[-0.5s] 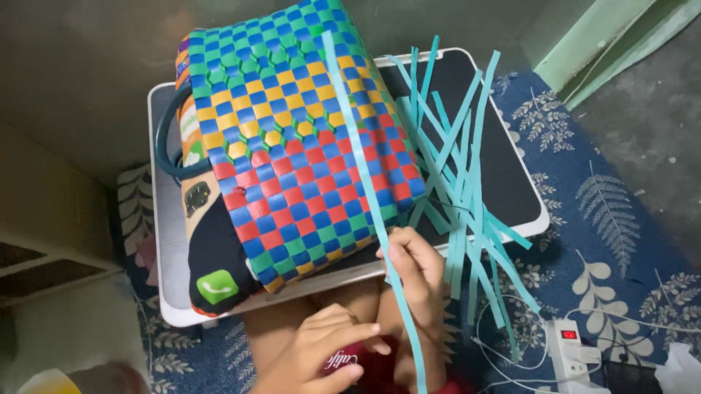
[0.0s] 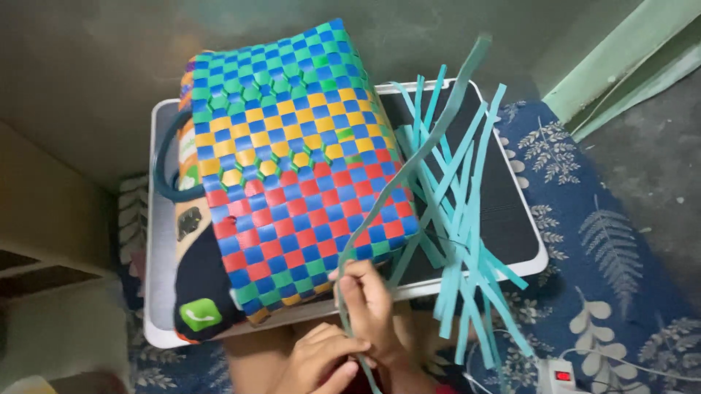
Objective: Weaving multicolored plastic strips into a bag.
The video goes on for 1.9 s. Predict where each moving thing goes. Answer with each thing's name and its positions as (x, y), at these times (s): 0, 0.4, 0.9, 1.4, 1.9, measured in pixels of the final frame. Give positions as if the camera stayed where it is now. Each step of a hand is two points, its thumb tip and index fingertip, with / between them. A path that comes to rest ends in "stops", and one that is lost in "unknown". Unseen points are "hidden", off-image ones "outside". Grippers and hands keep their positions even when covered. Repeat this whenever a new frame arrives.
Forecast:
long light-blue plastic strip: (350, 246) (322, 289) (429, 283) (390, 307) (403, 294)
left hand: (354, 370)/(361, 340) (365, 337)/(364, 324) (326, 358)/(326, 362) (297, 350)/(292, 341) (336, 361)/(358, 319)
right hand: (345, 278)/(337, 279) (345, 301)/(347, 261) (412, 280)/(394, 259) (426, 357)/(414, 345) (400, 317)/(406, 309)

